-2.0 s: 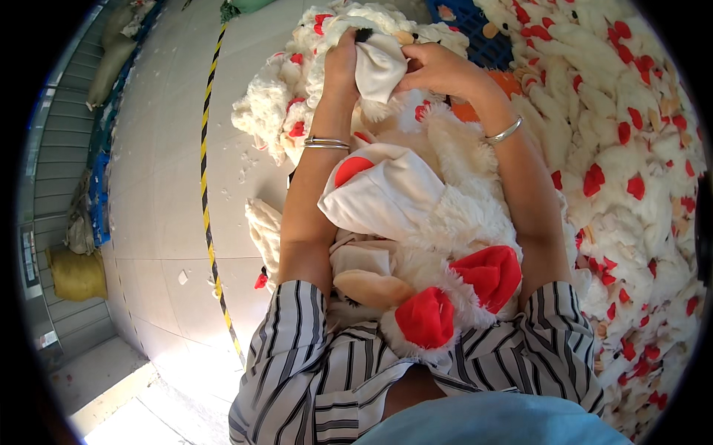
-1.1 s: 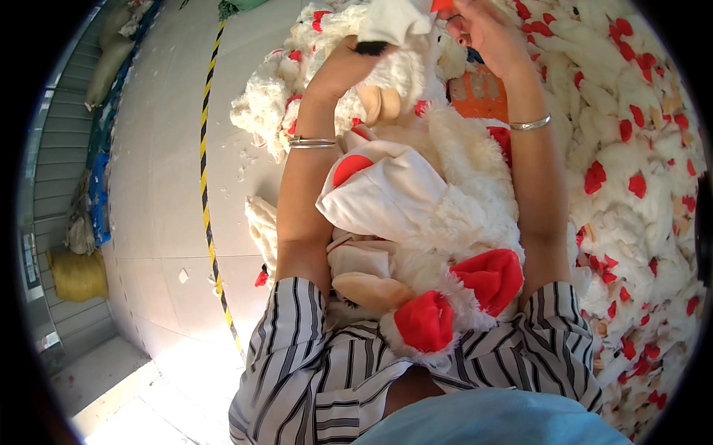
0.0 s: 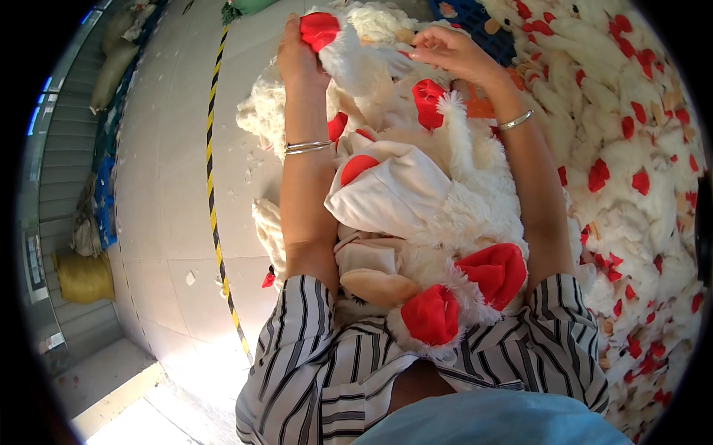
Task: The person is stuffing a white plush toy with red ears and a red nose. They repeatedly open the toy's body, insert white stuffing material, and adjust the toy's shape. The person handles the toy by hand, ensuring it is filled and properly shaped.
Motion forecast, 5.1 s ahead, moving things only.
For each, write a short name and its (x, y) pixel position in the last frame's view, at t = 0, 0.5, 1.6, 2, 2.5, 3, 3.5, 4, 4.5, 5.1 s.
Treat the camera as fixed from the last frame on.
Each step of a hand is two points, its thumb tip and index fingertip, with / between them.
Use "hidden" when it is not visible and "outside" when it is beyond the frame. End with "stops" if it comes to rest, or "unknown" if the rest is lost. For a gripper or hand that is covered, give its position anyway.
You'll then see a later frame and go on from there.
white plush lamb skin with red paws: (368, 69) (419, 37) (420, 44) (381, 64) (373, 91) (380, 77) (360, 89) hidden hidden hidden
left hand: (293, 20)/(314, 18) (387, 50)/(377, 37) (310, 36)/(308, 36) (281, 37)/(286, 30) (324, 34)/(324, 33) (306, 32)/(321, 39) (281, 24)/(308, 16) (330, 31)/(342, 35) (372, 35)/(381, 41) (379, 41)/(388, 47)
right hand: (414, 53)/(415, 48) (432, 13)/(427, 9) (503, 4)/outside (482, 20)/(477, 9) (444, 50)/(442, 52) (467, 31)/(464, 41) (391, 93)/(383, 68) unknown

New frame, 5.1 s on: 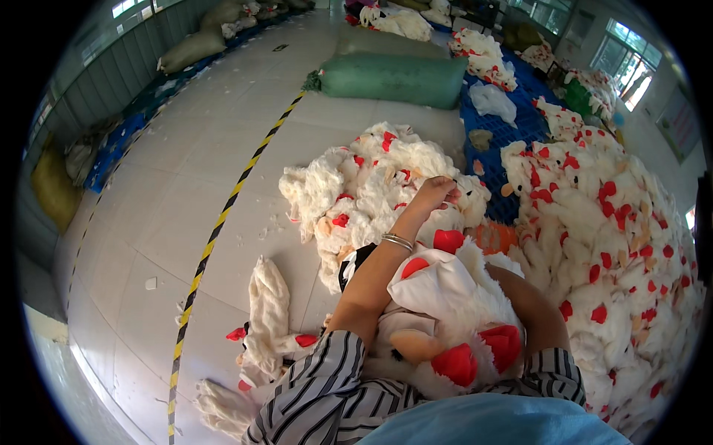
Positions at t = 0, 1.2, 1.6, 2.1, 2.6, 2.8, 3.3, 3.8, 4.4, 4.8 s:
white plush lamb skin with red paws: hidden hidden hidden hidden (487, 205) (490, 203) (446, 210) (466, 209) (467, 217) (456, 220)
left hand: (453, 184)/(456, 190) (458, 220)/(454, 227) (471, 232)/(466, 237) (462, 218)/(462, 225) (465, 180)/(465, 182) (470, 219)/(460, 204) (448, 185)/(451, 186) (462, 218)/(463, 200) (457, 197)/(461, 199) (452, 189)/(450, 185)
right hand: (449, 236)/(445, 237) (460, 246)/(460, 242) (476, 260)/(460, 248) (462, 260)/(459, 256) (521, 144)/(519, 145) (539, 146)/(533, 142) (448, 210)/(450, 193) (505, 182)/(494, 179) (478, 194)/(486, 179) (467, 198)/(461, 191)

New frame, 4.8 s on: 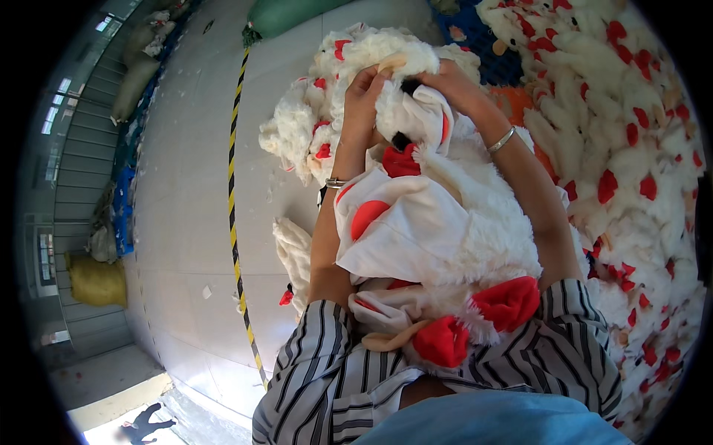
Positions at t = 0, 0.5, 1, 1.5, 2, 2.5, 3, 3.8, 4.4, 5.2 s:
white plush lamb skin with red paws: (414, 109) (418, 122) (420, 112) (427, 90) (420, 100) (422, 100) (388, 101) (391, 92) (440, 67) hidden
white plush lamb skin with red paws: (457, 222) (457, 222) (457, 222) (457, 222) (457, 222) (457, 222) (457, 222) (457, 222) (457, 222) (490, 141)
left hand: (389, 75)/(390, 71) (403, 82)/(407, 74) (400, 92)/(405, 82) (345, 79)/(352, 70) (321, 81)/(323, 73) (408, 101)/(403, 99) (375, 77)/(384, 80) (377, 76)/(382, 78) (350, 63)/(364, 63) (397, 80)/(409, 81)
right hand: (413, 78)/(406, 71) (408, 96)/(407, 80) (421, 64)/(419, 63) (497, 33)/(485, 40) (490, 47)/(483, 49) (445, 36)/(437, 35) (396, 106)/(396, 89) (454, 23)/(443, 38) (519, 29)/(516, 25) outside

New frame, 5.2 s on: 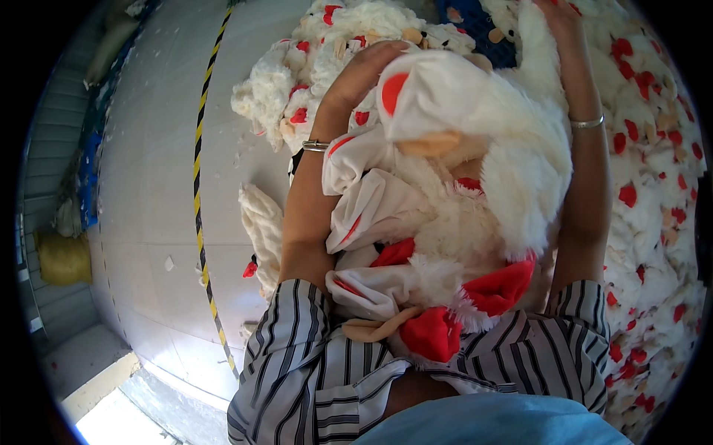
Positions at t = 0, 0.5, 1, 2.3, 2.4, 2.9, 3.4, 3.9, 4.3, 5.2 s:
white plush lamb skin with red paws: (490, 122) (439, 52) (384, 74) (408, 74) (409, 71) (405, 89) (375, 88) (385, 64) (393, 78) (372, 70)
left hand: (399, 47)/(409, 50) (382, 46)/(385, 41) (360, 46)/(353, 35) (290, 34)/(291, 38) (292, 33)/(289, 37) (401, 61)/(388, 66) (339, 36)/(346, 42) (341, 27)/(348, 41) (395, 56)/(368, 39) (330, 22)/(346, 20)
right hand: outside outside (387, 52)/(385, 58) (492, 7)/(480, 13) (488, 3)/(476, 11) outside/(463, 5) (375, 63)/(371, 61) (452, 7)/(443, 19) (433, 28)/(435, 47) (410, 60)/(407, 44)

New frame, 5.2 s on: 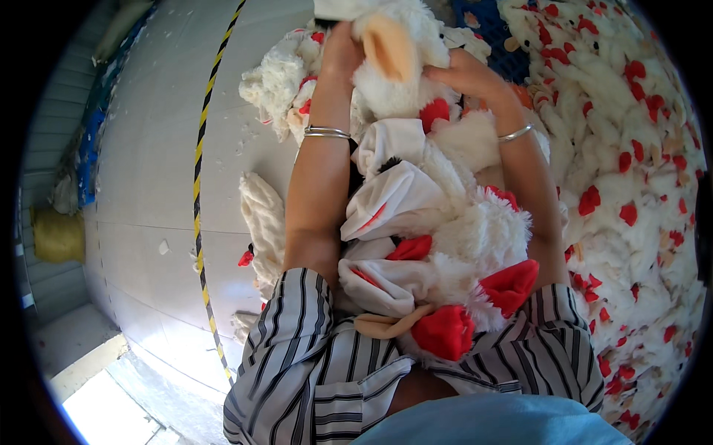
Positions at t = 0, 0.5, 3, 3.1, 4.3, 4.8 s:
white plush lamb skin with red paws: (399, 65) (461, 57) hidden hidden hidden hidden
white plush lamb skin with red paws: (432, 141) (432, 141) (521, 69) (514, 56) (433, 108) (449, 101)
left hand: (362, 11)/(378, 12) (440, 75)/(425, 75) (423, 38)/(432, 51) (435, 46)/(444, 58) (396, 36)/(410, 43) (409, 43)/(393, 27)
right hand: (438, 60)/(436, 44) (487, 28)/(488, 14) (567, 5)/(558, 7) outside (438, 58)/(428, 61) (490, 35)/(478, 39)

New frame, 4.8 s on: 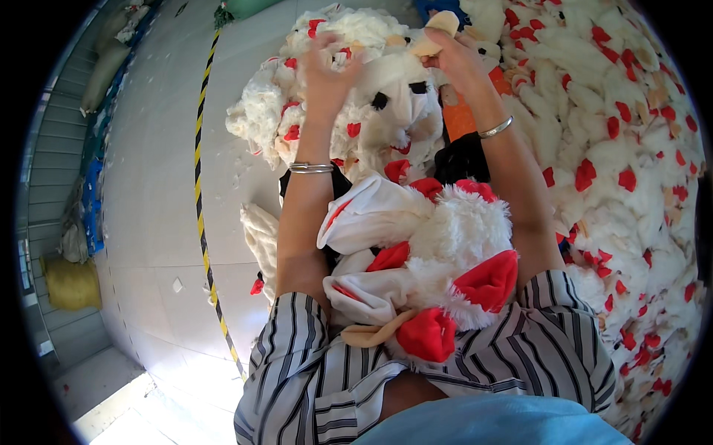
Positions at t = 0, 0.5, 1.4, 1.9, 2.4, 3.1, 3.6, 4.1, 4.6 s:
white plush lamb skin with red paws: (396, 109) (373, 106) (381, 76) (352, 95) (431, 63) (366, 93) (387, 94) (375, 103) hidden
left hand: (357, 59)/(339, 47) (352, 57)/(360, 64) (343, 47)/(349, 64) (318, 43)/(330, 35) (380, 81)/(375, 79) (293, 57)/(302, 45) (277, 57)/(283, 46) (271, 63)/(277, 56) (303, 56)/(309, 52)
right hand: (433, 29)/(423, 36) (389, 75)/(386, 71) (452, 16)/(443, 17) (397, 87)/(396, 81) (488, 16)/outside (487, 44)/(475, 34) (497, 25)/(486, 17) (419, 83)/(435, 81) (395, 122)/(384, 111)

